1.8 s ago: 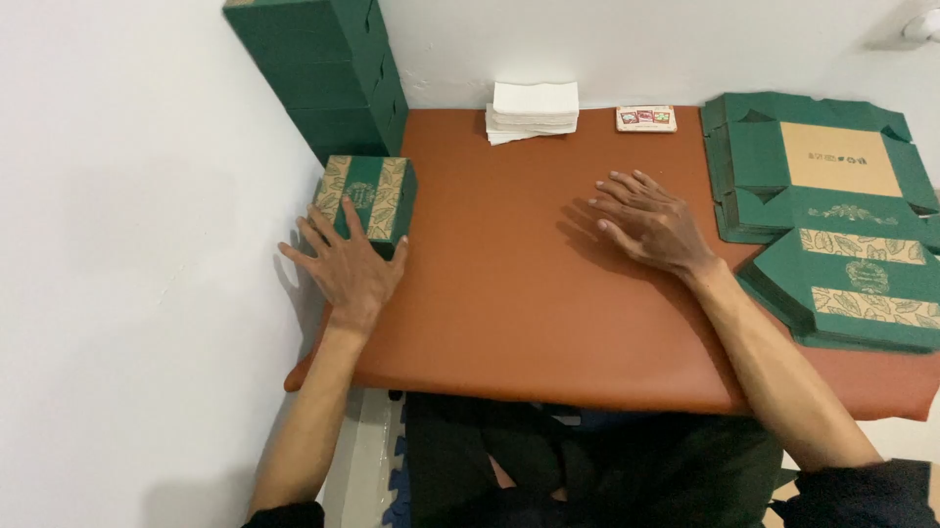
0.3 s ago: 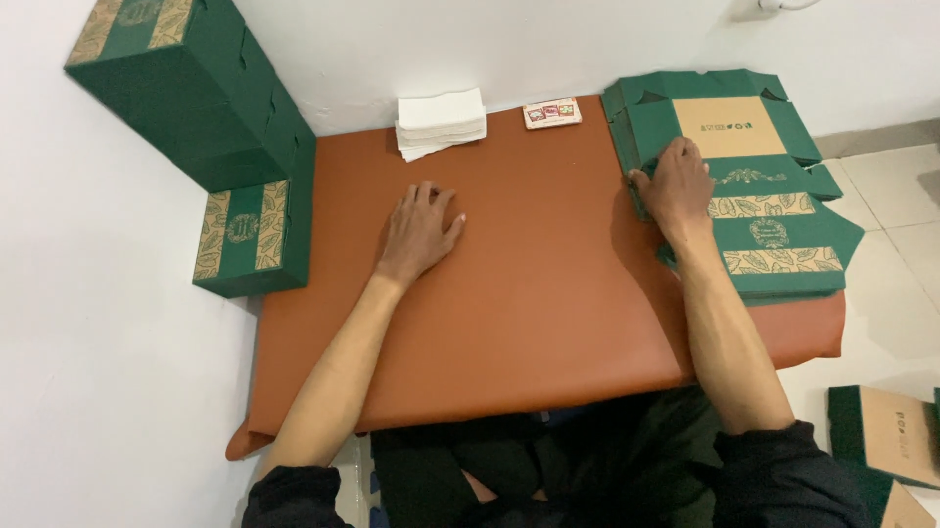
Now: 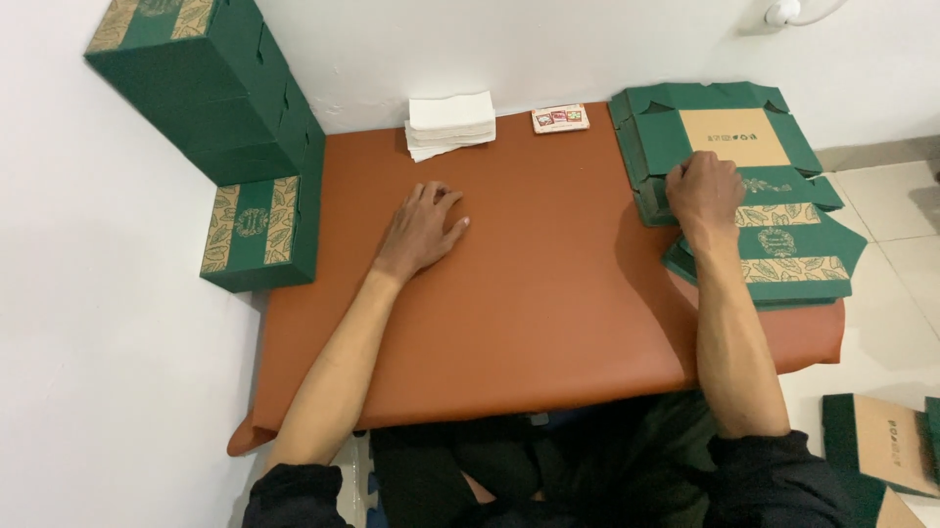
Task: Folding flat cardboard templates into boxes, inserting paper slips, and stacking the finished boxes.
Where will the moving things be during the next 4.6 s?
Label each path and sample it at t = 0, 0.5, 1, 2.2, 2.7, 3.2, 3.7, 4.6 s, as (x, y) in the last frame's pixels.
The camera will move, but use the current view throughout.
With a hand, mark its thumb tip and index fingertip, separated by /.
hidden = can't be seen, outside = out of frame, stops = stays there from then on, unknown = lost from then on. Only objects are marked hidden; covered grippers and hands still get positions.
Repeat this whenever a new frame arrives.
green and brown cardboard box template: (756, 188) (744, 183) (809, 91) (524, 269) (516, 265) (519, 266) (518, 266) (510, 278)
left hand: (461, 221)/(457, 199) (464, 223)/(455, 198) (462, 221)/(453, 197) (455, 230)/(437, 188) (486, 263)/(484, 222) (496, 272)/(495, 232) stops
right hand: (679, 173)/(684, 181) (716, 129)/(717, 158) outside (603, 238)/(616, 238) (610, 322)/(635, 290) (584, 319)/(568, 300) (576, 326)/(565, 317) (570, 333)/(569, 318)

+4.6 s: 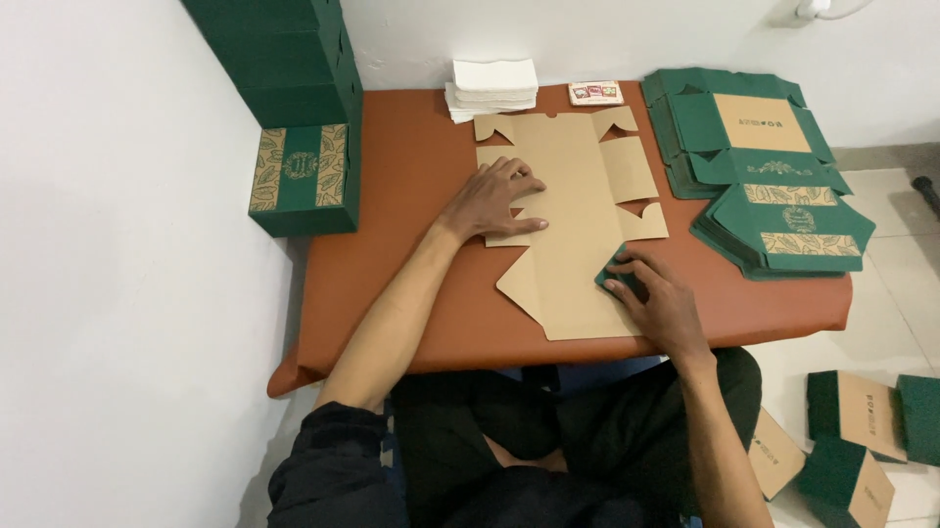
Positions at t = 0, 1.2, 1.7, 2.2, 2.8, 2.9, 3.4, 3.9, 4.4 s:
left hand: (541, 228)/(540, 193) (561, 226)/(556, 189) (558, 223)/(551, 187) (551, 219)/(548, 182) (543, 222)/(545, 185) (541, 224)/(544, 186) (542, 223)/(545, 187) (546, 217)/(546, 186) (547, 205)/(541, 184)

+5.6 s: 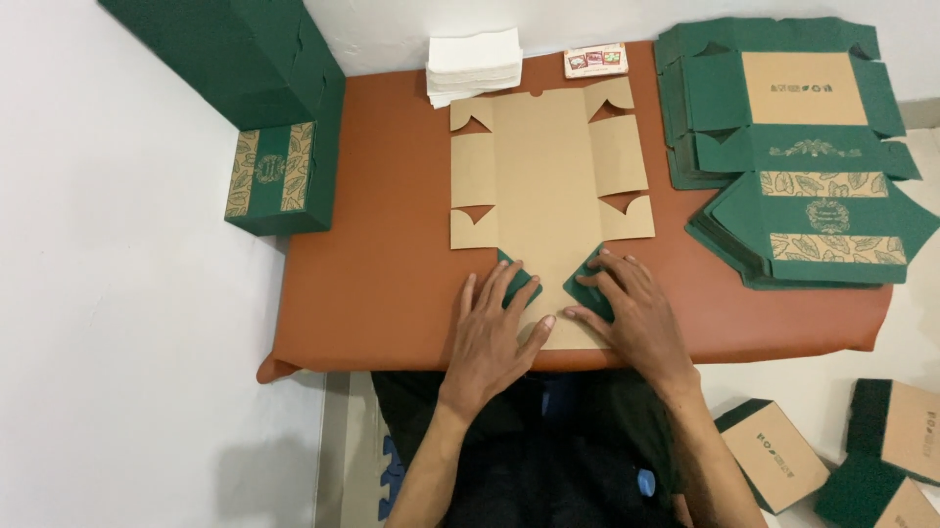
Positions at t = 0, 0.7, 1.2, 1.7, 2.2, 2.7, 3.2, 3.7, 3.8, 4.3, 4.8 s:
left hand: (552, 317)/(537, 280) (505, 298)/(507, 251) (540, 357)/(531, 307) (536, 325)/(527, 311) (546, 324)/(539, 295) (538, 314)/(546, 293) (536, 311)/(541, 287) (506, 261)/(477, 215) (523, 260)/(497, 211) (542, 275)/(541, 236) (499, 249)/(489, 183)
right hand: (573, 308)/(581, 283) (619, 284)/(612, 253) (589, 348)/(597, 304) (576, 322)/(601, 305) (592, 309)/(603, 285) (621, 242)/(635, 198) (588, 260)/(581, 241) (583, 260)/(577, 240) (583, 259)/(578, 239) (582, 260)/(578, 238) (584, 260)/(570, 229)

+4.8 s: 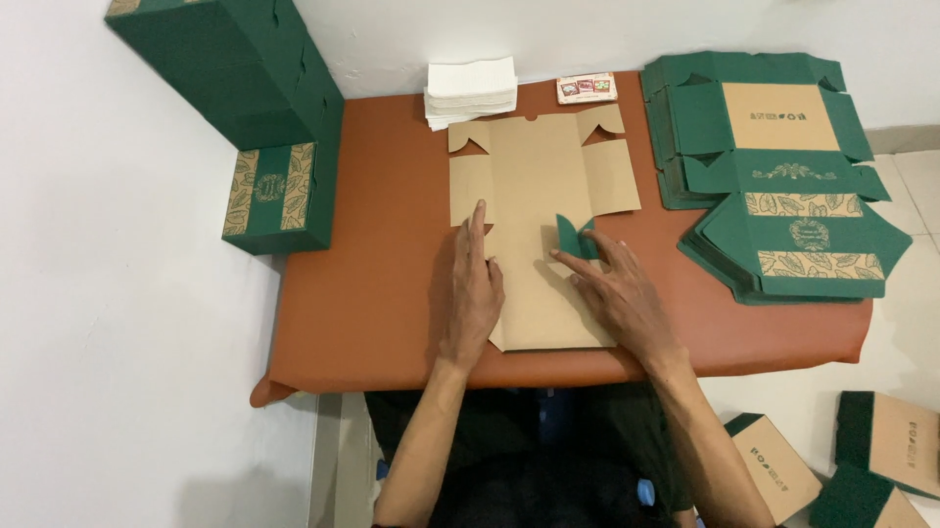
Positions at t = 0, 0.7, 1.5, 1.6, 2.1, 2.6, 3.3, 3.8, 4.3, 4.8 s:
green and brown cardboard box template: (542, 230) (548, 241) (563, 303) (558, 276) (536, 234) (539, 233) (536, 232) (534, 227) (534, 224) (532, 214)
left hand: (494, 268)/(485, 205) (525, 372)/(528, 352) (499, 322)/(485, 291) (497, 263)/(473, 225) (492, 211)/(464, 186) (525, 199)/(503, 162) (540, 209)/(529, 170) (506, 223)/(494, 158) (506, 220)/(493, 157) (503, 217)/(498, 134)
right hand: (576, 278)/(561, 248) (592, 379)/(598, 314) (659, 298)/(675, 273) (640, 232)/(655, 203) (572, 183)/(572, 164) (540, 214)/(564, 170) (544, 203)/(552, 165) (551, 216)/(561, 160) (551, 216)/(556, 171) (549, 222)/(556, 154)

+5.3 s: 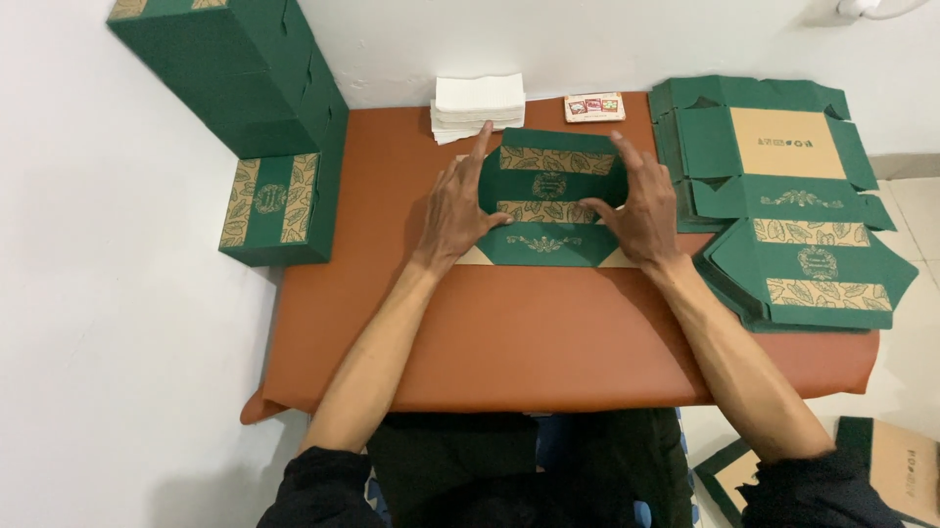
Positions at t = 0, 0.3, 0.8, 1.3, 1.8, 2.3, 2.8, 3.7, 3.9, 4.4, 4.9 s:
green and brown cardboard box template: (546, 220) (548, 223) (546, 228) (545, 236) (547, 237) (551, 247) (539, 289) (513, 250) (513, 240) (523, 237) (523, 236)
left hand: (513, 216)/(491, 124) (509, 219)/(503, 188) (490, 234)/(508, 223) (481, 274)/(517, 244) (523, 253)/(527, 227) (536, 274)/(541, 247) (513, 294)/(527, 282) (510, 214)/(540, 199) (497, 198)/(525, 183) (534, 277)/(542, 242) (538, 290)/(541, 248)
right hand: (579, 200)/(613, 134) (594, 206)/(605, 174) (600, 245)/(590, 225) (576, 252)/(550, 242) (563, 245)/(562, 237) (581, 232)/(574, 225) (573, 233)/(581, 232) (532, 292)/(526, 268) (534, 284)/(527, 262) (604, 239)/(625, 251) (608, 279)/(622, 287)

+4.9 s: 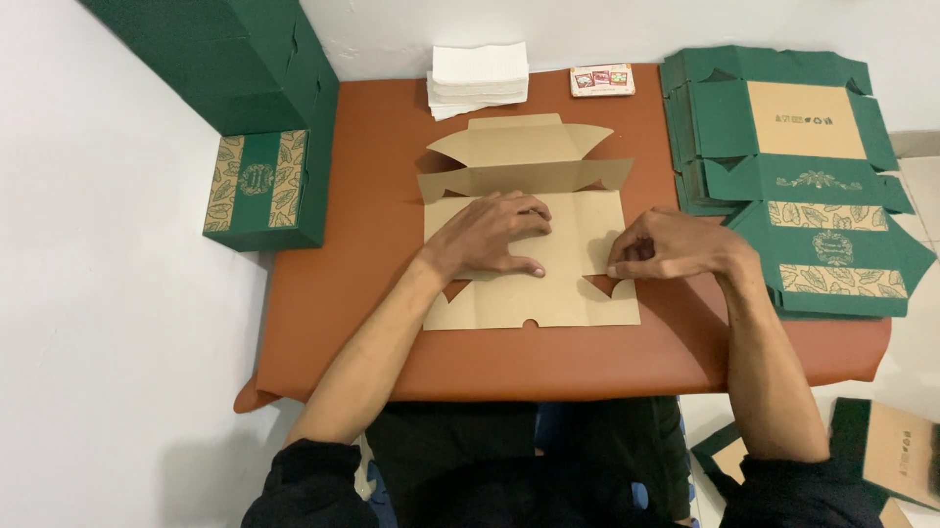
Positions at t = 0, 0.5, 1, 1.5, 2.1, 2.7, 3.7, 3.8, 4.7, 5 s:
green and brown cardboard box template: (527, 220) (525, 220) (522, 219) (524, 219) (524, 217) (523, 219) (524, 225) (524, 226) (544, 204) (542, 195)
left hand: (542, 278)/(546, 233) (541, 277)/(547, 232) (523, 249)/(519, 236) (471, 238)/(448, 269) (488, 309)/(511, 274) (495, 313)/(525, 284) (510, 350)/(518, 279) (511, 355)/(528, 273) (508, 253)/(527, 227) (518, 250)/(522, 199)
right hand: (616, 266)/(630, 274) (619, 277)/(605, 271) (565, 312)/(546, 274) (564, 314)/(556, 289) (562, 316)/(551, 290) (561, 329)/(539, 290) (583, 356)/(550, 269) (583, 364)/(546, 275) (569, 243)/(565, 224) (540, 250)/(533, 206)

